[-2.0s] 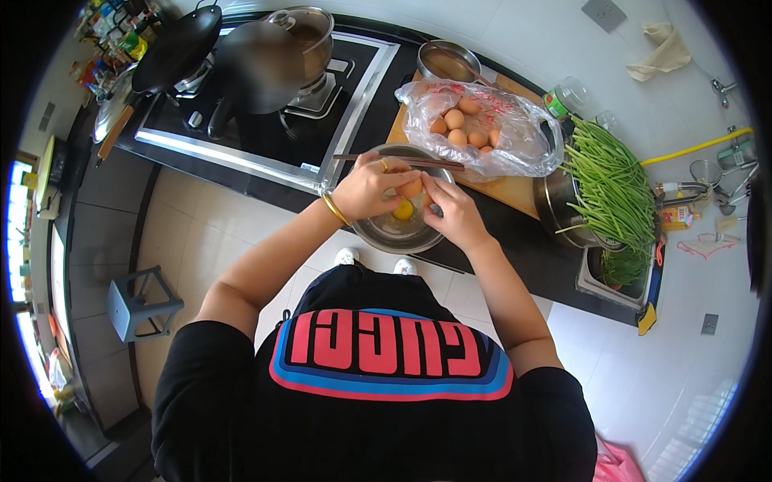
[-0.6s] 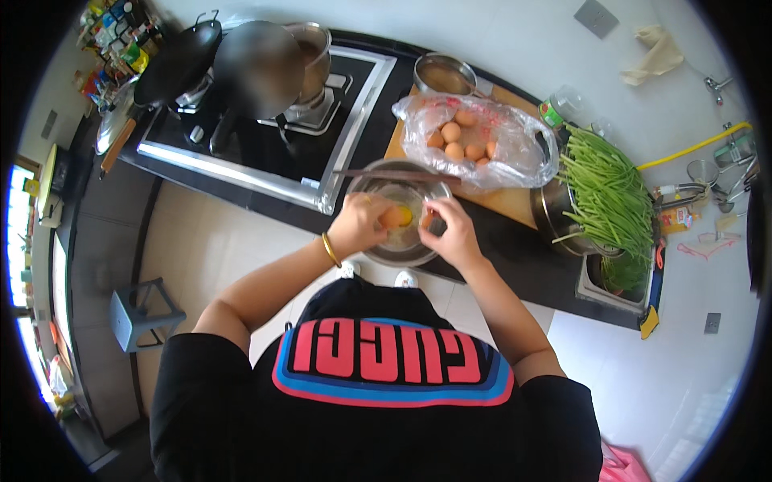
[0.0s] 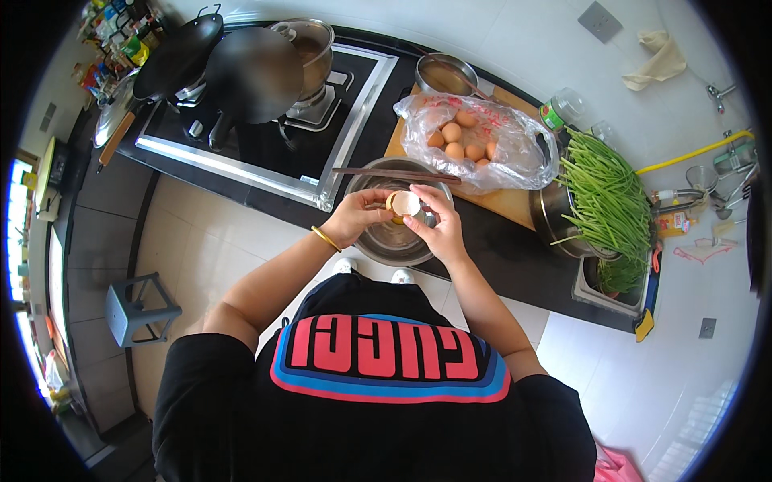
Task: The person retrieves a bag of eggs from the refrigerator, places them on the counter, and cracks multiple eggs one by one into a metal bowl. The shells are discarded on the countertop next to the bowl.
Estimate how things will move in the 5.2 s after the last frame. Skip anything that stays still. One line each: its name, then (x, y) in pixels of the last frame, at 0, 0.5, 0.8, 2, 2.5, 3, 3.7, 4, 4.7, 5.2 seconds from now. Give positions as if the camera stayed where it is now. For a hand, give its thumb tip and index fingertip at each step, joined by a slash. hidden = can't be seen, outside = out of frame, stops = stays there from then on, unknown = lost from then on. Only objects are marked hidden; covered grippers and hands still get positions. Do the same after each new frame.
brown egg: (404, 204) (423, 203) (475, 216) (469, 218) stops
brown egg: (475, 151) (475, 151) (475, 151) (475, 148) (472, 240) (459, 248) (409, 209) (403, 204) (402, 214) (401, 213)
left hand: (392, 214)/(396, 196) (402, 218)/(404, 196) (394, 214)/(394, 199) (386, 214)/(385, 202) (391, 219)/(391, 205) (377, 220)/(382, 205) (403, 226)/(419, 198) (397, 215)/(402, 191) (398, 223)/(403, 203) (395, 220)/(401, 206)
right hand: (406, 219)/(411, 189) (419, 216)/(430, 189) (467, 223)/(483, 208) (471, 153)/(469, 142) (470, 241)/(473, 231) (449, 253)/(466, 238) (418, 206)/(414, 202) (405, 216)/(409, 191) (403, 225)/(407, 203) (405, 224)/(405, 205)

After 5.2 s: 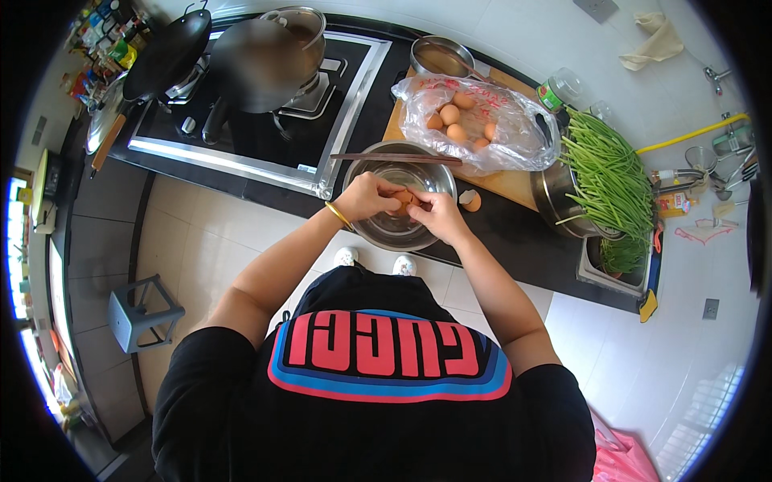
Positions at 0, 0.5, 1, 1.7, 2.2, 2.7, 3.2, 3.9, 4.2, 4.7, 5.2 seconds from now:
brown egg: (403, 198) (403, 193) (417, 181) (476, 137) (412, 181) (398, 185) (416, 178) (413, 175) (412, 178) (464, 196) (486, 210)
left hand: (396, 205)/(403, 191) (395, 203)/(401, 182) (397, 190)/(410, 162) (414, 132)/(450, 109) (394, 189)/(405, 165) (381, 194)/(388, 167) (391, 181)/(389, 163) (391, 184)/(391, 169) (395, 186)/(395, 170) (416, 197)/(420, 186) (404, 185)/(406, 178)
right hand: (407, 208)/(406, 190) (412, 209)/(411, 179) (425, 194)/(431, 167) (486, 151)/(494, 119) (424, 193)/(425, 168) (423, 199)/(430, 178) (436, 189)/(436, 172) (419, 182)/(419, 162) (420, 182)/(416, 161) (469, 203)/(467, 188) (485, 212)/(491, 204)

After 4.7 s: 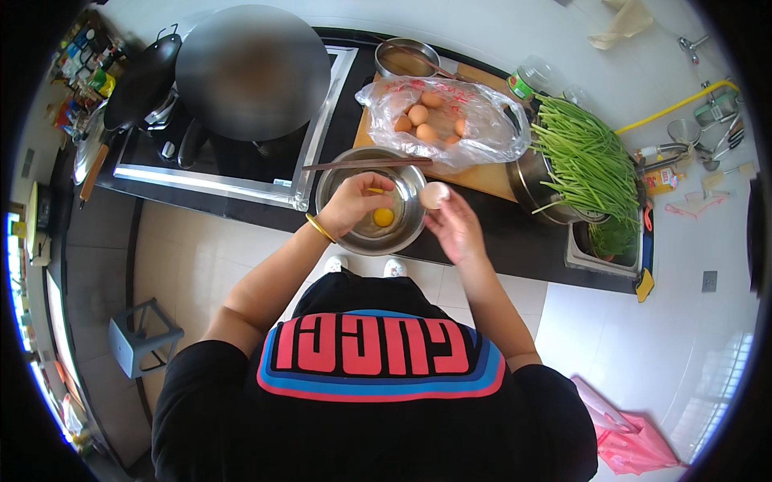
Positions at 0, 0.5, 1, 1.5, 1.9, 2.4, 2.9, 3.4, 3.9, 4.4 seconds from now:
brown egg: (434, 195) (463, 207) stops
brown egg: (426, 133) (426, 133) (426, 133) (426, 132) (456, 123) (442, 228) (449, 224) (389, 199) (379, 203) (376, 198)
left hand: (389, 201)/(393, 189) (376, 190)/(378, 183) (362, 193)/(365, 186) (354, 206)/(355, 195) (359, 232)/(360, 220) (360, 232)/(363, 218) (358, 230)/(362, 215) (381, 212)/(394, 182) (380, 214)/(377, 190) (379, 209)/(375, 186)
right hand: (443, 201)/(440, 187) (465, 208)/(471, 200) (470, 200)/(481, 188) (420, 137)/(439, 131) (450, 135)/(462, 117) (437, 238)/(450, 218) (441, 231)/(459, 211) (399, 196)/(394, 189) (382, 217)/(381, 190) (381, 214)/(381, 185)

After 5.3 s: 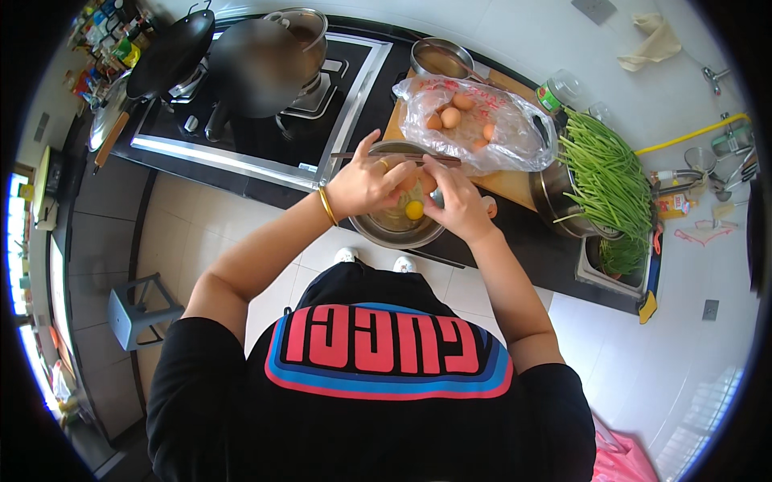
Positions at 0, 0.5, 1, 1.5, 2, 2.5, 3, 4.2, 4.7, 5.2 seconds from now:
brown egg: (416, 181) (472, 111) (412, 153) (424, 187) (412, 174) (417, 158) (414, 169) (476, 223) (481, 214) (481, 214)
left hand: (395, 189)/(413, 166) (416, 114)/(460, 97) (402, 175)/(412, 129) (395, 197)/(391, 161) (402, 184)/(404, 154) (405, 163)/(397, 135) (404, 166)/(397, 144) (399, 177)/(398, 170) (391, 189)/(387, 177) (386, 214)/(390, 196)
right hand: (430, 196)/(428, 161) (484, 143)/(485, 100) (451, 178)/(460, 146) (426, 200)/(432, 180) (424, 192)/(427, 171) (422, 176)/(426, 144) (414, 186)/(416, 151) (468, 237)/(485, 213) (465, 121)/(463, 106) (458, 123)/(465, 109)

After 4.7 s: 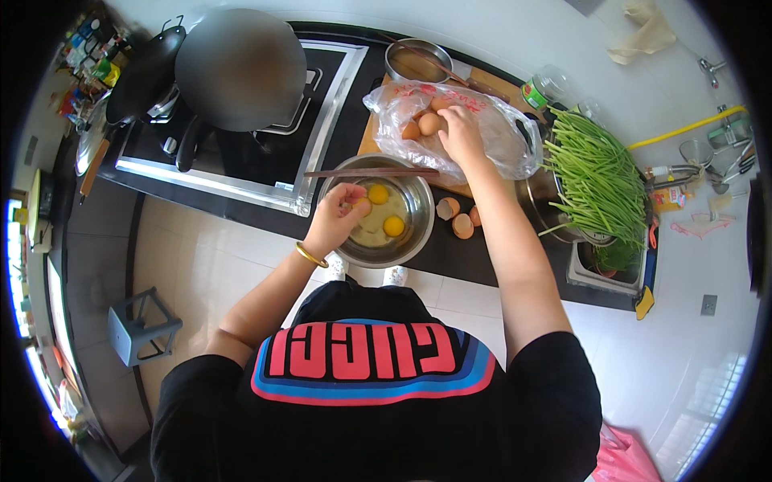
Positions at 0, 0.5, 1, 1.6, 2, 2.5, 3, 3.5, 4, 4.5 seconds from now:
brown egg: (428, 123) (440, 121) (442, 246) (395, 206) (378, 196) (376, 203) (376, 204) (376, 201) (386, 194) (379, 194)
left hand: (366, 207)/(362, 194) (363, 233)/(366, 214) (362, 234)/(369, 212) (388, 218)/(408, 193) (371, 212)/(379, 180) (374, 218)/(379, 185) (370, 214)/(379, 184) (370, 212)/(367, 194) (367, 196)/(375, 183) (357, 207)/(373, 173)
right hand: (443, 127)/(441, 111) (437, 129)/(444, 114) (433, 252)/(448, 232) (394, 202)/(397, 184) (381, 212)/(381, 179) (380, 219)/(378, 184) (382, 216)/(377, 185) (386, 216)/(377, 187) (406, 205)/(397, 183) (404, 205)/(400, 180)

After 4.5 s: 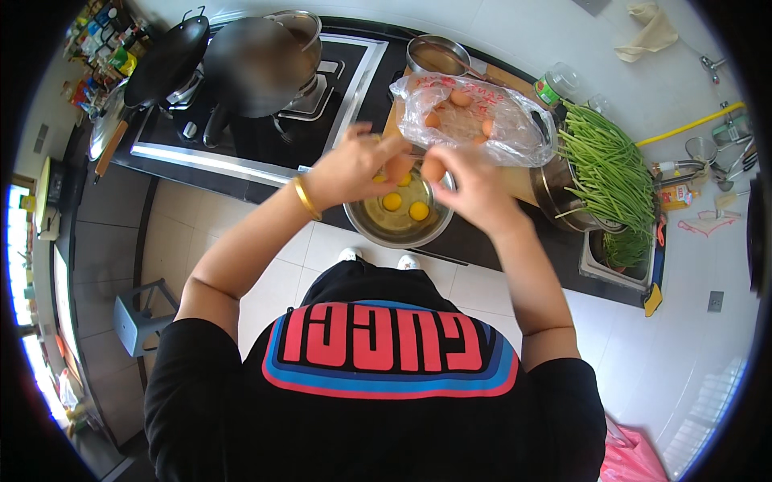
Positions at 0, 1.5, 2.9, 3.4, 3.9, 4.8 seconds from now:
brown egg: (415, 167) (460, 194) (473, 228) stops
brown egg: (432, 119) (432, 119) (432, 119) (434, 121) (505, 180) (513, 223)
left hand: (390, 183)/(407, 150) (449, 208)/(453, 182) (416, 206)/(420, 188) (372, 209)/(373, 191) (391, 199)/(394, 182) (388, 196)/(392, 179)
right hand: (436, 181)/(435, 155) (462, 209)/(466, 191) (453, 135)/(456, 127) (431, 130)/(435, 111) (502, 188)/(504, 167) (504, 227)/(519, 216)

